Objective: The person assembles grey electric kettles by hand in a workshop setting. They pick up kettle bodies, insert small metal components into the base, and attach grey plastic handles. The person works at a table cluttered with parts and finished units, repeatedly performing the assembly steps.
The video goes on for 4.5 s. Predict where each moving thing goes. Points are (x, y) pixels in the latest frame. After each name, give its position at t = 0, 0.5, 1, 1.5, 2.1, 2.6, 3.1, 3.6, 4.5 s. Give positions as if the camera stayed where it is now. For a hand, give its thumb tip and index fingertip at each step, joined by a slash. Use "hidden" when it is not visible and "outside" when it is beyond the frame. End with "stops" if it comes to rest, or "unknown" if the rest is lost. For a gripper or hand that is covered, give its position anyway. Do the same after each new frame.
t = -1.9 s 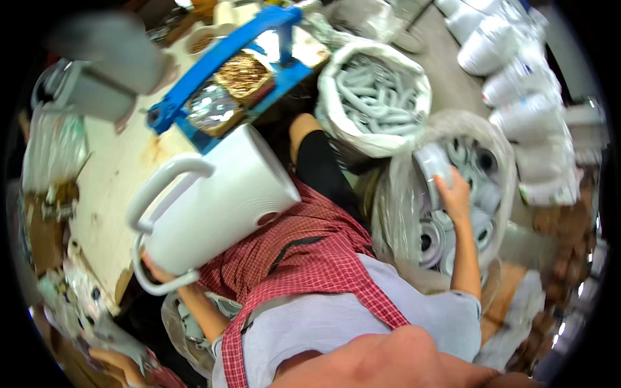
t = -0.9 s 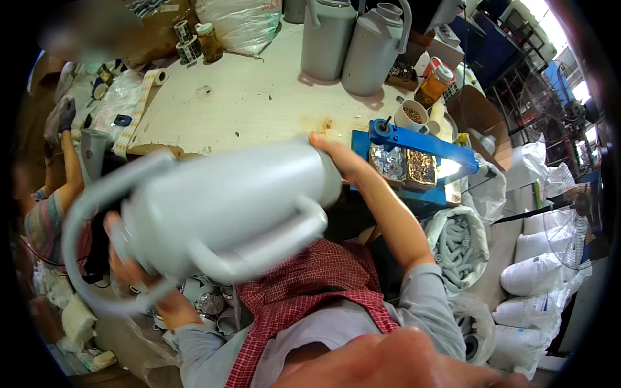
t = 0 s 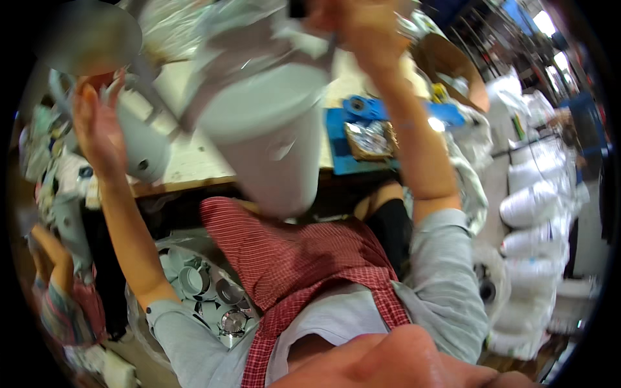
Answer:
grey kettle body: (267, 126) (294, 227) (283, 228) (256, 209) (239, 178) (250, 172) (267, 152) (370, 127) (340, 129)
left hand: (84, 96)/(98, 68) (268, 177)/(255, 180) (233, 180)/(226, 196) (153, 213)/(169, 197) (149, 220)/(161, 204) (155, 213)/(169, 198) (162, 183)/(177, 169) (298, 121)/(304, 120) (264, 117)/(276, 113)
right hand: (314, 1)/outside (406, 140)/(407, 136) (403, 136)/(399, 130) (360, 96)/(358, 95) (369, 138)/(370, 135) (386, 109)/(386, 99) (383, 116)/(384, 98) (450, 137)/(450, 129) (464, 200)/(472, 199)

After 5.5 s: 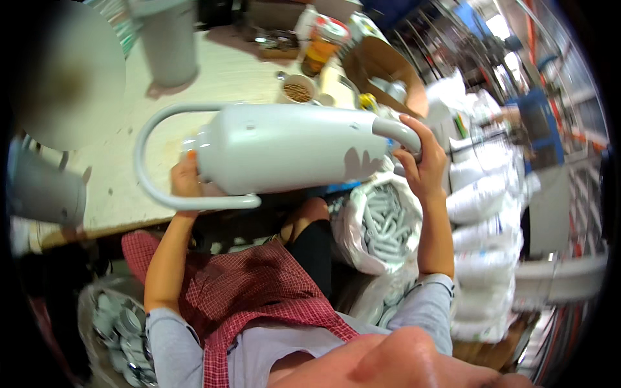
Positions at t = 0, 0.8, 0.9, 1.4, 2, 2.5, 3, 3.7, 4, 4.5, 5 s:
grey kettle body: (291, 148) (267, 151) (267, 151) (262, 149) (251, 147) (265, 151) (144, 199) (153, 203) (158, 205) (155, 210) (165, 206)
grey plastic side handle: (398, 132) (273, 113) (273, 115) (269, 117) (273, 117) (276, 92) (76, 152) (93, 155) (99, 157) (95, 157) (109, 155)
left hand: (189, 151)/(203, 156) (216, 150)/(219, 160) (217, 149)/(220, 159) (217, 154)/(219, 160) (215, 154)/(220, 162) (177, 160)/(189, 161) (63, 277)/(72, 259) (77, 275)/(87, 258) (78, 272)/(89, 253) (78, 278)/(87, 261) (81, 271)/(94, 255)
right hand: (388, 149)/(405, 117) (285, 120)/(265, 95) (286, 122)/(266, 97) (280, 124)/(260, 99) (280, 126)/(263, 105) (304, 125)/(321, 108) (323, 160)/(323, 154) (285, 144)/(293, 141) (247, 133)/(260, 129) (286, 174)/(279, 167) (284, 158)/(276, 150)

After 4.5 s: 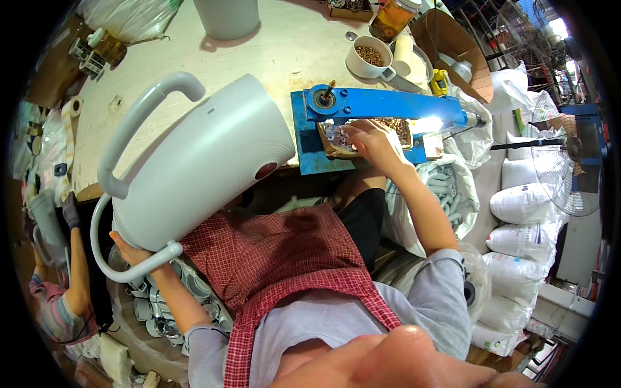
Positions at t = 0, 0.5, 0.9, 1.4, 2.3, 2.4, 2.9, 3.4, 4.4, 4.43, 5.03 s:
grey kettle body: (204, 165) (217, 161) (230, 155) (248, 147) (265, 133) (264, 131) (263, 137) (221, 119) (175, 161) (191, 171) (257, 206)
round grey base cap: hidden hidden hidden hidden hidden hidden hidden hidden (468, 291) (474, 278) (370, 237)
grey plastic side handle: (138, 112) (156, 109) (165, 102) (200, 85) (242, 61) (242, 58) (247, 70) (181, 51) (101, 133) (114, 139) (191, 161)
left hand: (113, 235)/(123, 217) (116, 228)/(132, 210) (120, 222)/(136, 204) (120, 208)/(144, 194) (142, 170)/(165, 175) (141, 171)/(165, 176) (142, 172)/(160, 168) (174, 146)/(184, 146) (155, 202)/(163, 190) (155, 207)/(162, 195) (150, 254)/(162, 238)
right hand: (352, 138)/(346, 130) (358, 122)/(352, 111) (351, 86)/(344, 74) (363, 127)/(370, 107) (330, 62)/(321, 28) (335, 67)/(327, 37) (332, 94)/(328, 56) (297, 83)/(297, 55) (462, 296)/(475, 291) (460, 289)/(476, 281) (359, 290)/(370, 231)

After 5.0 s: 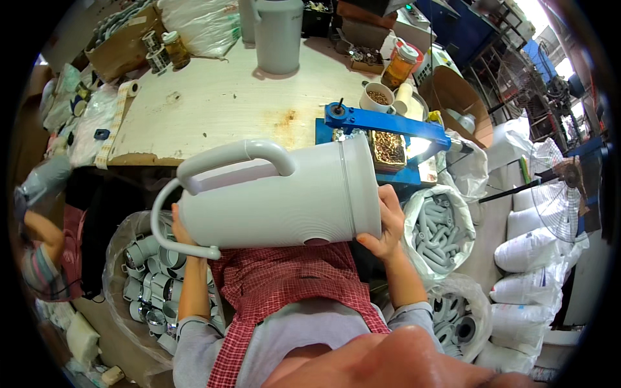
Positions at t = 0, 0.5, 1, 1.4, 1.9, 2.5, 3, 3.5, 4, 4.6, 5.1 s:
grey kettle body: (277, 197) (211, 180) (175, 136) (133, 105) (130, 106) (130, 106) (130, 106) hidden hidden hidden hidden
grey kettle body: (278, 35) (278, 35) (278, 35) (285, 35) (248, 167) (285, 212) (280, 205) (277, 198) (278, 202) (253, 199) (252, 154)
round grey base cap: (364, 189) (290, 136) (230, 94) (155, 135) hidden hidden hidden hidden hidden hidden hidden
grey plastic side handle: (231, 152) (152, 140) (157, 105) (162, 75) (150, 70) (150, 70) (150, 70) hidden hidden hidden hidden
left hand: (173, 207)/(189, 199) (115, 220)/(127, 211) (84, 182)/(96, 177) (106, 59)/(99, 76) (153, 91)/(175, 73) (234, 154)/(252, 146) (236, 153)/(251, 147) (238, 149)/(250, 143) (236, 158)/(235, 157) (164, 170)/(177, 177) (157, 164)/(170, 159)
right hand: (353, 238)/(364, 188) (332, 122)/(310, 80) (225, 84)/(232, 95) (251, 1)/outside (243, 41)/(254, 35) (383, 154)/(385, 151) (377, 139)/(379, 134) (347, 103)/(351, 104) (362, 153)/(360, 141) (365, 135)/(364, 128) (353, 107)/(352, 96)

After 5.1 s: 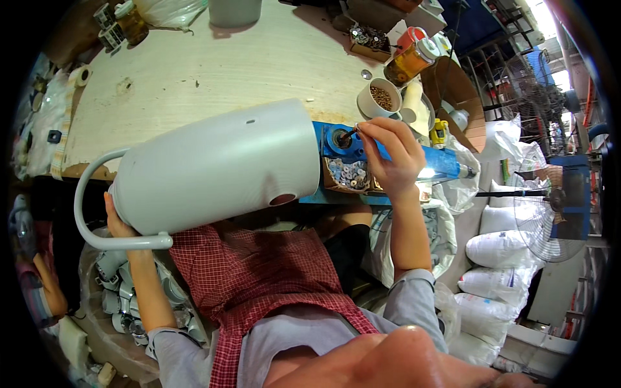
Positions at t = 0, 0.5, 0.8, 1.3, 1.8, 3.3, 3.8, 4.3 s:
grey kettle body: (218, 167) (288, 142) (362, 146) (367, 148) (344, 142) (351, 144) (347, 142) (346, 141)
left hand: (106, 198)/(121, 183) (144, 149)/(164, 139) (264, 152)/(272, 153) (273, 145)/(277, 151) (234, 133)/(241, 120) (308, 149)/(304, 143) (310, 153)/(299, 144) (313, 154)/(299, 146)
right hand: (361, 135)/(365, 124) (384, 179)/(391, 166) (434, 190)/(436, 182) (434, 189)/(436, 182) (427, 230)/(433, 234) (378, 138)/(373, 114) stops

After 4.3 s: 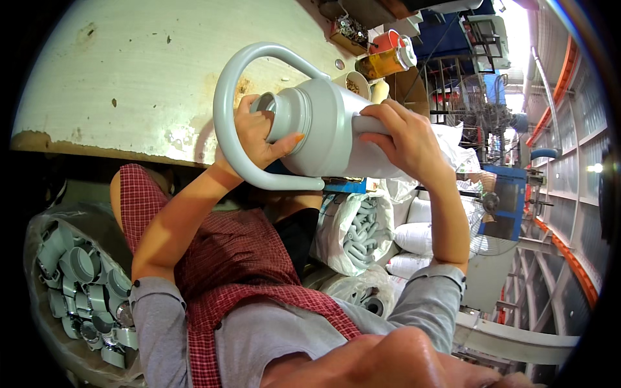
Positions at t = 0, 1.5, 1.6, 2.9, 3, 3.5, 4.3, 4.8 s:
grey kettle body: (335, 131) (144, 109) (146, 102) (163, 112) (163, 116) (160, 120) (184, 135) (188, 131)
grey plastic side handle: (369, 124) hidden hidden (100, 26) (97, 30) (95, 36) (141, 61) (149, 55)
left hand: (302, 139)/(282, 127) (31, 210)/(42, 180) (34, 209)/(44, 180) (44, 212)/(54, 181) (43, 215)/(53, 185) (43, 214)/(55, 184) (51, 193)/(70, 169) (51, 190)/(72, 167)
right hand: (368, 138)/(371, 116) (334, 167)/(335, 162) (334, 167)/(335, 163) (340, 121)/(342, 112) (344, 130)/(349, 118) (312, 157)/(311, 153) (371, 130)/(379, 124) (351, 123)/(356, 117)

